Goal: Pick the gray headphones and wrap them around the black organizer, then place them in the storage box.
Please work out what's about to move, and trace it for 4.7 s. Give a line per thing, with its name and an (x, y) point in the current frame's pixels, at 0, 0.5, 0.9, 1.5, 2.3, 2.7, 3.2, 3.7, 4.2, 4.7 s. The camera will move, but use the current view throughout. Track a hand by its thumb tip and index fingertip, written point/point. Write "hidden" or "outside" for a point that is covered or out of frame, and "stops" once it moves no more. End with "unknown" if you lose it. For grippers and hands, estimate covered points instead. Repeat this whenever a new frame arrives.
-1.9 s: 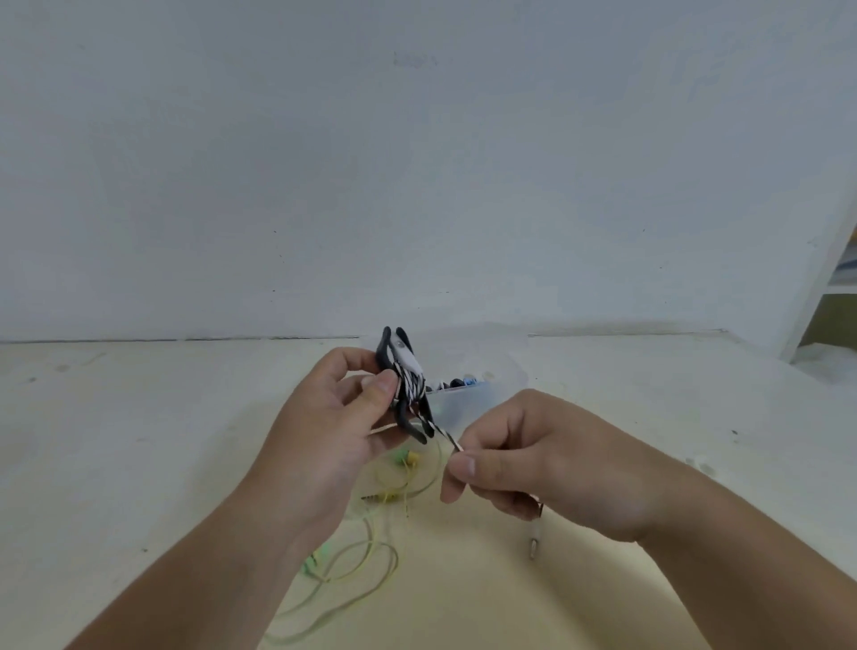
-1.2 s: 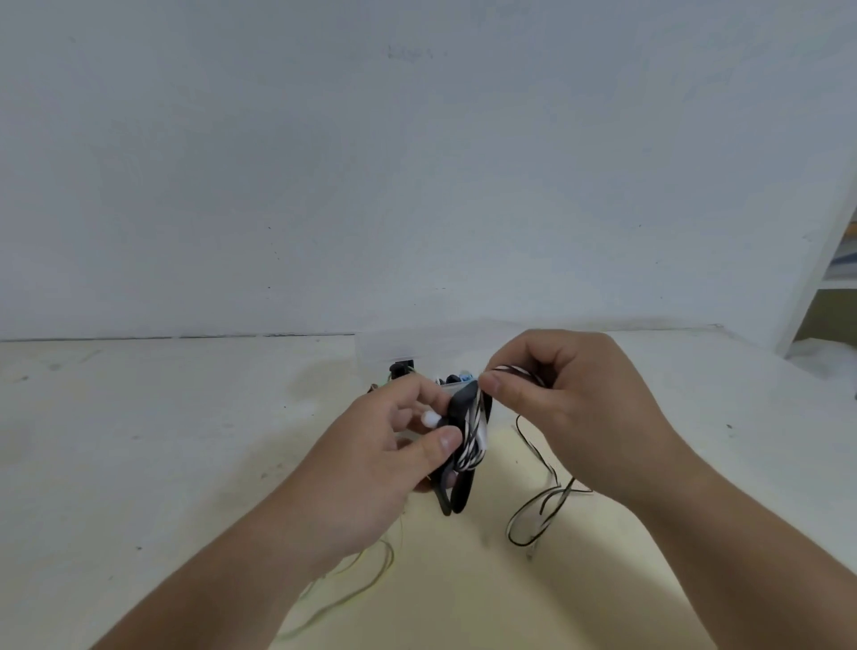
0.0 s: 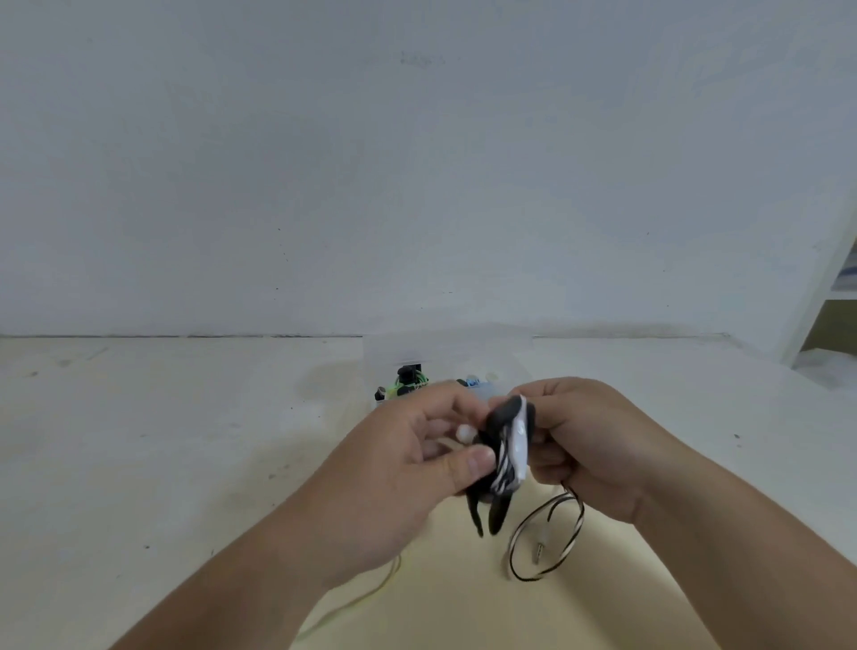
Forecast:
black cable organizer: (498, 462) (423, 377) (442, 416) (483, 452) (449, 396) (431, 411) (489, 453) (497, 492) (416, 375) (404, 385)
gray striped headphones: (510, 457) (424, 371) (454, 416) (491, 447) (452, 395) (439, 408) (493, 449) (502, 484) (416, 372) (406, 381)
left hand: (490, 457)/(494, 446) (408, 370)/(421, 361) (440, 406)/(445, 396) (483, 441)/(491, 430) (435, 389)/(441, 387) (418, 401)/(426, 396) (475, 441)/(484, 433) (486, 480)/(494, 468) (401, 366)/(410, 364) (395, 374)/(405, 373)
right hand: (492, 423)/(529, 432) (454, 437)/(450, 479) (464, 464)/(465, 500) (512, 366)/(527, 400) (459, 430)/(463, 485) (475, 444)/(469, 482) (508, 363)/(522, 402) (487, 411)/(511, 452) (453, 433)/(455, 490) (486, 445)/(499, 486)

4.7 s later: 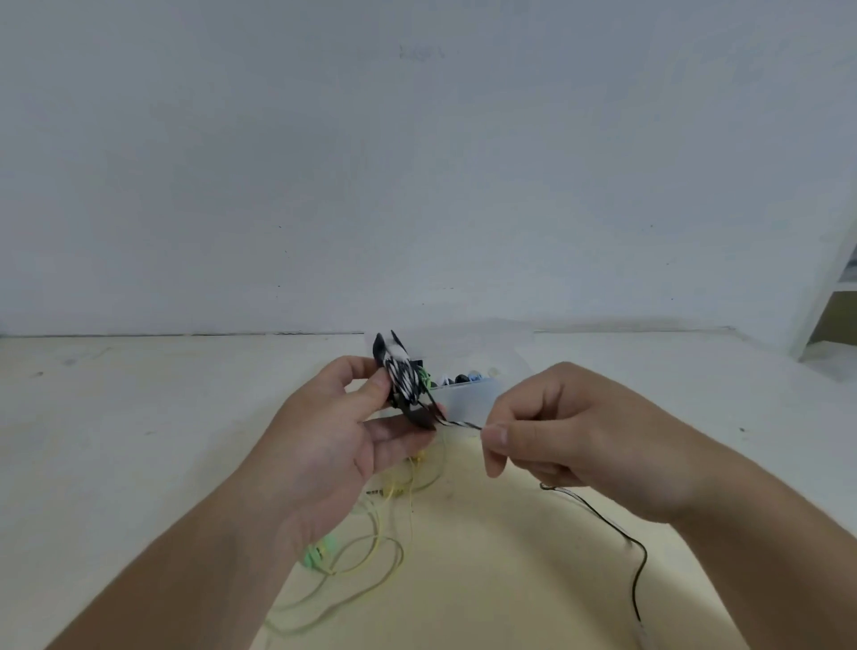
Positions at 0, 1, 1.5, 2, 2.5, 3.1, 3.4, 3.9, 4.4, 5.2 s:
black cable organizer: (404, 381) (490, 447) (503, 487) (467, 395) (424, 378) (461, 421) (496, 441) (502, 474) (467, 402) (435, 411)
gray striped headphones: (406, 377) (495, 442) (507, 482) (467, 390) (424, 372) (472, 421) (501, 437) (507, 468) (468, 398) (450, 408)
left hand: (395, 369)/(406, 368) (484, 433)/(499, 422) (495, 465)/(504, 455) (453, 392)/(466, 382) (411, 362)/(423, 362) (466, 411)/(469, 400) (498, 423)/(498, 413) (498, 458)/(504, 451) (450, 392)/(459, 388) (459, 394)/(438, 378)
right hand: (486, 439)/(500, 481) (552, 327)/(550, 356) (512, 349)/(516, 390) (484, 397)/(493, 444) (453, 459)/(447, 496) (519, 352)/(512, 384) (516, 345)/(513, 385) (498, 376)/(508, 415) (465, 404)/(469, 464) (481, 407)/(486, 447)

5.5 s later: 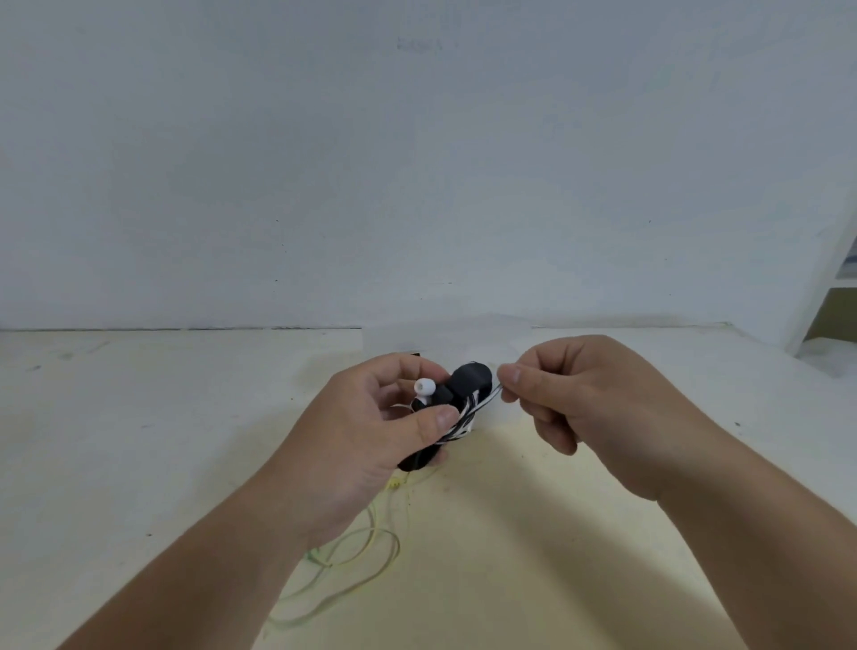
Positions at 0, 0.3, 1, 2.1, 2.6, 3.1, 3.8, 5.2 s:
black cable organizer: (447, 409) (460, 410) (481, 451) (443, 421) (444, 406) (450, 401) (444, 401) (443, 402)
gray striped headphones: (463, 415) (476, 418) (493, 460) (447, 414) (450, 402) stops
left hand: (453, 417)/(456, 393) (459, 434)/(470, 394) (485, 482)/(512, 432) (421, 376)/(442, 389) (426, 379)/(433, 367) (431, 384)/(441, 353) (409, 387)/(430, 364) (438, 404)/(450, 351)
right hand: (500, 372)/(516, 410) (502, 366)/(541, 413) (492, 387)/(527, 429) (454, 401)/(436, 401) (457, 400)/(451, 396) (464, 392)/(462, 396) (460, 403)/(454, 409) (462, 397)/(462, 397)

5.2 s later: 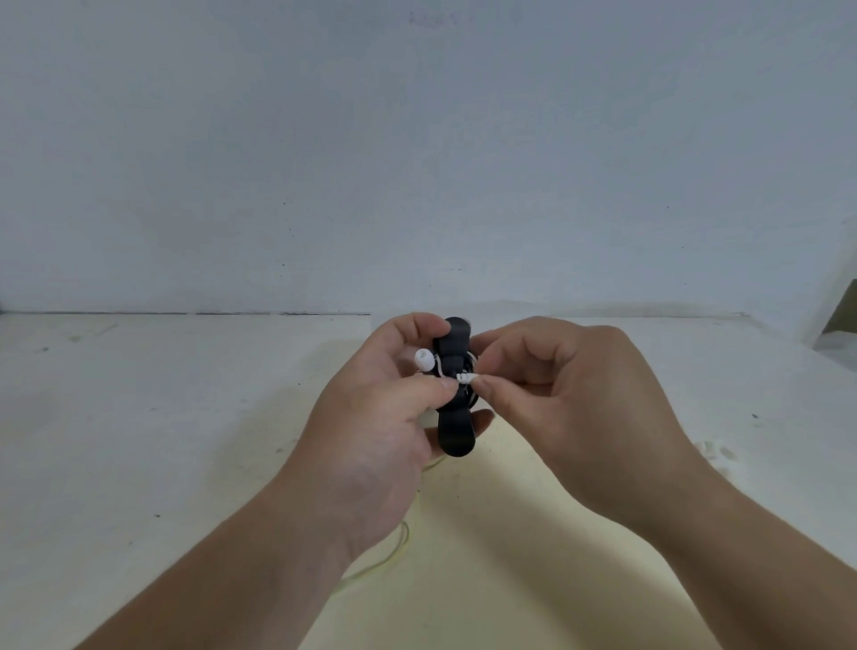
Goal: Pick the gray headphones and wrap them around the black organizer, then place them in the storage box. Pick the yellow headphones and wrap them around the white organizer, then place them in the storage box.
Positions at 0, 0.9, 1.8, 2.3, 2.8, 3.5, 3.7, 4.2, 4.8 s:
black cable organizer: (455, 387) (452, 389) (452, 415) (448, 421) (513, 394) (451, 333) (442, 343) (437, 342) (430, 340)
gray striped headphones: (463, 381) (459, 385) (458, 405) (455, 419) (501, 384) (454, 330) (445, 343) (437, 340) (433, 334)
clear plastic storage box with hinged lid: (467, 356) (467, 356) (467, 356) (467, 356) (467, 356) (427, 374) (425, 374) (422, 377) (416, 380)
left hand: (450, 389)/(464, 335) (457, 399)/(459, 330) (452, 422)/(450, 357) (434, 431)/(448, 367) (388, 372)/(407, 326) (385, 392)/(370, 286) (376, 384)/(374, 289) (367, 382)/(371, 290) (360, 380)/(381, 304)
right hand: (475, 383)/(476, 383) (461, 396)/(475, 401) (464, 411)/(490, 403) (431, 449)/(463, 420) (487, 399)/(515, 383) (467, 342)/(446, 342) (471, 345)/(451, 347) (445, 363)/(444, 385) (442, 354)/(446, 364)

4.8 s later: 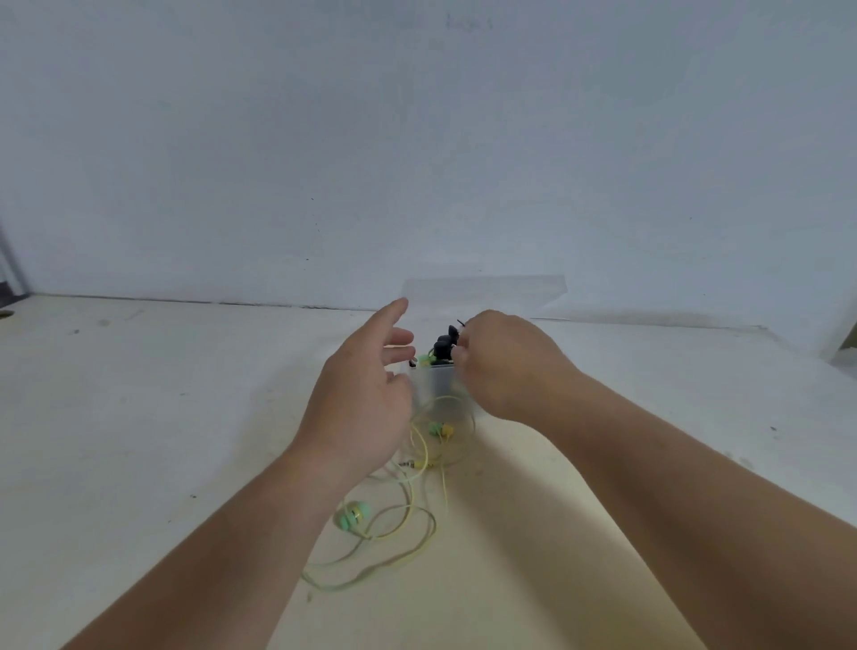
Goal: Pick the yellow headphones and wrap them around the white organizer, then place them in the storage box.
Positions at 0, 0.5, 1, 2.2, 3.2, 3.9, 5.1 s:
black cable organizer: (457, 339) (474, 347) stops
gray striped headphones: (459, 334) (476, 346) stops
yellow headphones with green earbuds: (403, 496) (395, 488) (421, 424) (485, 318) (515, 475) (543, 380) (584, 460)
white cable organizer: (733, 472) (733, 472) (733, 472) (733, 472) (733, 472) (733, 472) (749, 508)
clear plastic storage box with hinged lid: (447, 378) (492, 374) stops
left hand: (389, 375)/(412, 303) (388, 426)/(405, 423) (429, 341)/(437, 344) (354, 299)/(340, 333) (467, 415)/(509, 372) (420, 344)/(420, 387) (512, 465)/(526, 485)
right hand: (467, 353)/(471, 364) (464, 477)/(446, 483) (495, 429)/(507, 415) (611, 364)/(647, 396) (505, 387)/(516, 431) (650, 296)/(697, 326) (705, 485)/(762, 499)

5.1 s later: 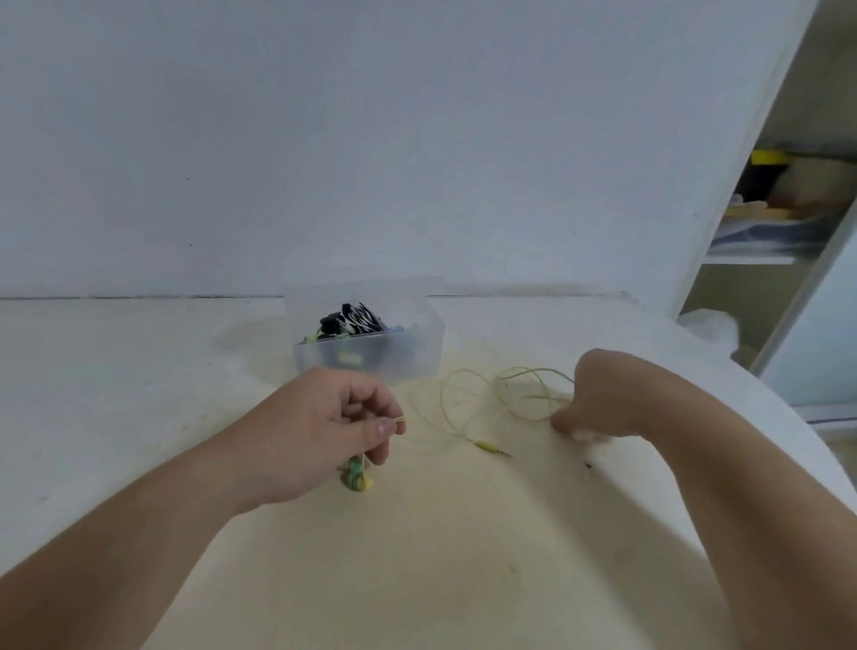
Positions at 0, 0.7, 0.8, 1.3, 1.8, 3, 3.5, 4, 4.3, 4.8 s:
yellow headphones with green earbuds: (449, 409) (381, 408) (381, 406) (374, 401) (365, 383) (401, 339) (402, 374) (410, 317) (415, 326) (421, 337)
white cable organizer: (585, 433) (356, 370) (355, 368) (352, 355) (354, 353) (352, 369) (349, 366) (350, 379) (360, 383) (376, 385)
left hand: (387, 422)/(397, 437) (363, 357)/(373, 338) (362, 366)/(372, 341) (344, 346)/(356, 346) (345, 354)/(371, 340) (353, 377)/(373, 355) (349, 380)/(369, 353) (355, 391)/(375, 370) (365, 400)/(379, 376) (370, 402)/(399, 339)
right hand: (558, 421)/(594, 424) (351, 406)/(371, 380) (349, 405)/(365, 377) (374, 365)/(380, 376) (378, 355)/(372, 355) (471, 285)/(470, 285) (434, 309)/(409, 294) (436, 269)/(439, 292) (451, 271)/(448, 298) (450, 285)/(441, 308)

